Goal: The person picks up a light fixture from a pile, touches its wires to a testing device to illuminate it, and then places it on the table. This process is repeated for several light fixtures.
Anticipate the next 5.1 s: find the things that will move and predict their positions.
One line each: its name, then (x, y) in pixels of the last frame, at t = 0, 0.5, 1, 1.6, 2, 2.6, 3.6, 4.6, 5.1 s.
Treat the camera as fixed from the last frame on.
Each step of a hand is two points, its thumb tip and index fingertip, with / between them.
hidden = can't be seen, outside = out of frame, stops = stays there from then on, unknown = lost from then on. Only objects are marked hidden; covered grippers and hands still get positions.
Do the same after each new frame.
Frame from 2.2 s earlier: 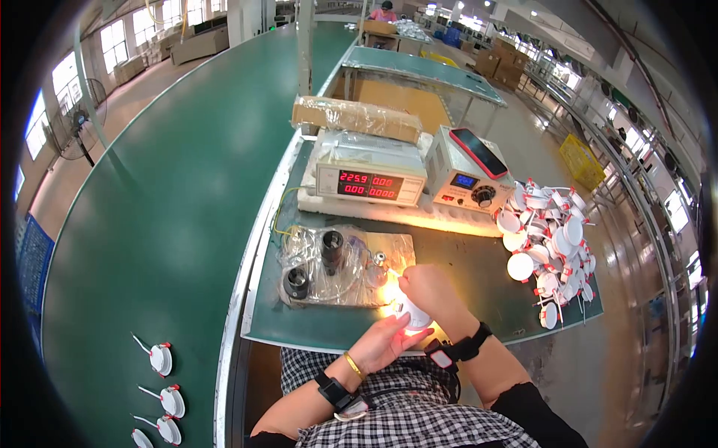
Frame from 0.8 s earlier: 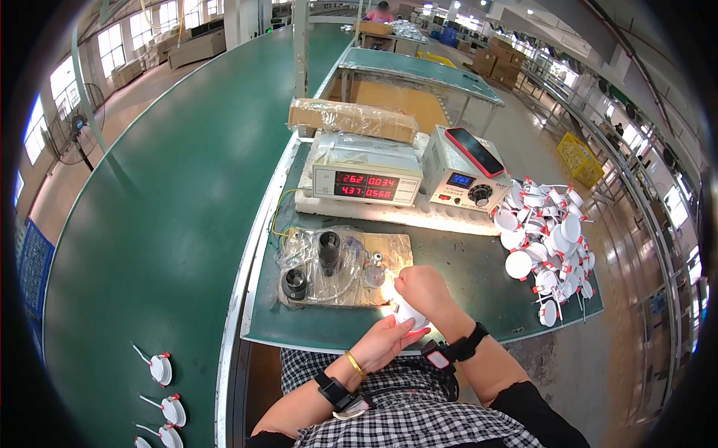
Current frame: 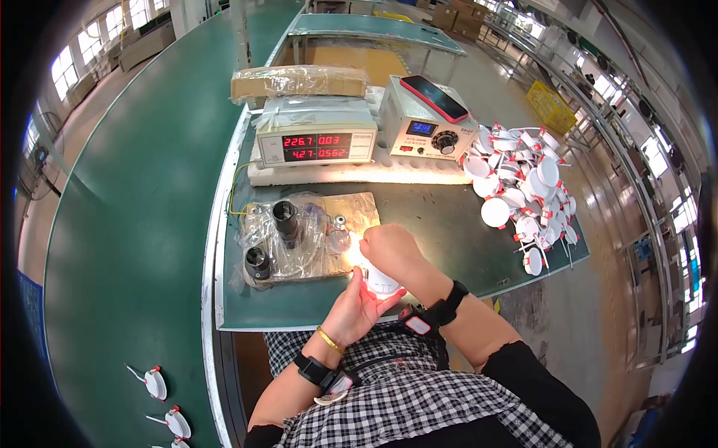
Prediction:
white round downlight with red clips: (383, 281) (244, 327) (150, 376) stops
white round downlight with red clips: (495, 212) (494, 184) (437, 248) (442, 264) (394, 310) (374, 282) stops
left hand: (358, 267)/(390, 265) (222, 337)/(239, 313) (209, 340)/(222, 327) (341, 270)/(349, 267) (362, 249)/(368, 227) (364, 292)/(382, 286) (378, 285)/(389, 277) (372, 281)/(388, 276) (373, 282)/(389, 281)
right hand: (368, 246)/(373, 248) (476, 203)/(487, 193) (469, 236)/(468, 236) (412, 236)/(413, 239) (378, 271)/(372, 272) (391, 244)/(381, 241) (364, 244)/(371, 250) (358, 241)/(362, 245) (359, 241)/(364, 246)

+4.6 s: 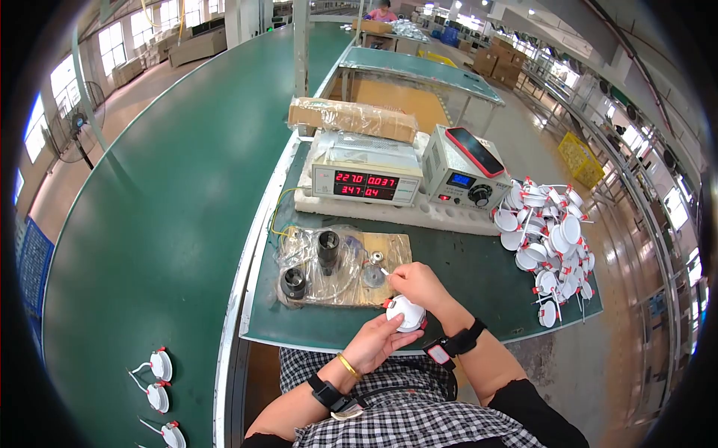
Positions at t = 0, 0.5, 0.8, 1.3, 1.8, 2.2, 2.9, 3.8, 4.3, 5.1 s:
white round downlight with red clips: (405, 312) (406, 314) (405, 313) (405, 314) (405, 313) (405, 313) (406, 315) (254, 361) (168, 371) (168, 371)
white round downlight with red clips: hidden hidden hidden hidden hidden hidden hidden (537, 244) (453, 315) (407, 326)
left hand: (401, 315)/(414, 313) (401, 316)/(415, 318) (401, 316)/(416, 318) (406, 321)/(415, 318) (405, 320)/(416, 320) (404, 320)/(416, 320) (386, 304)/(413, 308) (208, 354)/(224, 337) (382, 303)/(388, 301) (377, 323)/(384, 313)
right hand: (392, 278)/(394, 282) (393, 278)/(396, 283) (391, 277)/(397, 282) (393, 279)/(397, 284) (393, 278)/(397, 284) (392, 278)/(397, 283) (391, 280)/(397, 283) (528, 231)/(528, 233) (468, 268)/(458, 271) (432, 289)/(419, 288)

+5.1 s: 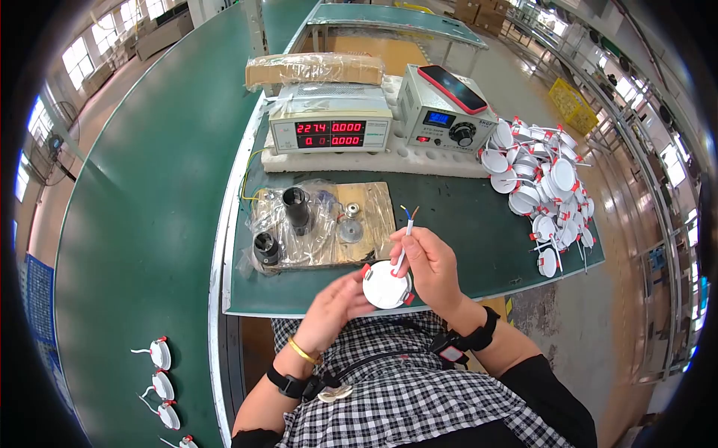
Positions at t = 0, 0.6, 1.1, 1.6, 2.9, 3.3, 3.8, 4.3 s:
white round downlight with red clips: (386, 284) (386, 284) (371, 268) (375, 269) (376, 269) (381, 271) (337, 291) hidden
left hand: (353, 283)/(363, 271) (386, 288)/(393, 281) (378, 275)/(390, 269) (376, 273)/(394, 274) (376, 274)/(394, 274) (359, 261)/(391, 264) (329, 305)/(343, 288) unknown
right hand: (407, 240)/(394, 240) (380, 230)/(385, 235) (367, 225)/(373, 233) (367, 226)/(372, 234) (366, 226)/(371, 233) (367, 226)/(370, 233) (419, 234)/(416, 238) unknown

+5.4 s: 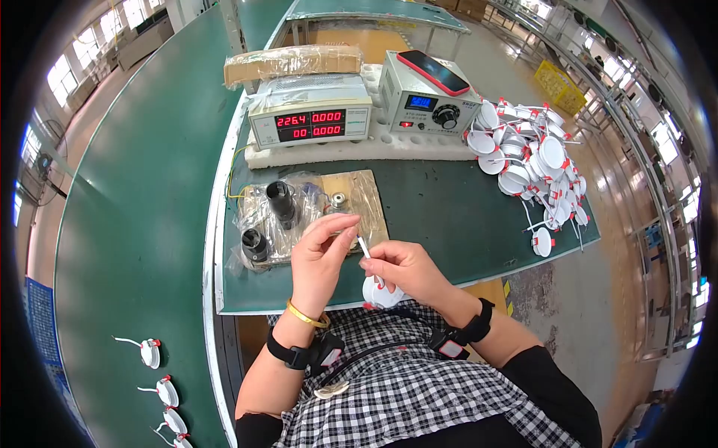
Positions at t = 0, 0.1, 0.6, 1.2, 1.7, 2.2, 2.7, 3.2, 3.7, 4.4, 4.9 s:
white round downlight with red clips: (381, 290) (374, 300) (371, 289) (374, 264) (369, 262) stops
left hand: (350, 232)/(353, 218) (352, 234)/(356, 221) (342, 238)/(345, 219) (370, 278)/(374, 264) (360, 268)/(370, 260) (354, 263)/(373, 264) (361, 270)/(373, 265) (361, 269)/(375, 265) (344, 255)/(373, 261) (363, 269)/(374, 268) (362, 269)/(376, 266)
right hand: (368, 264)/(366, 269) (362, 266)/(361, 272) (361, 245)/(356, 249) (374, 209)/(369, 209) (354, 216)/(362, 227) stops

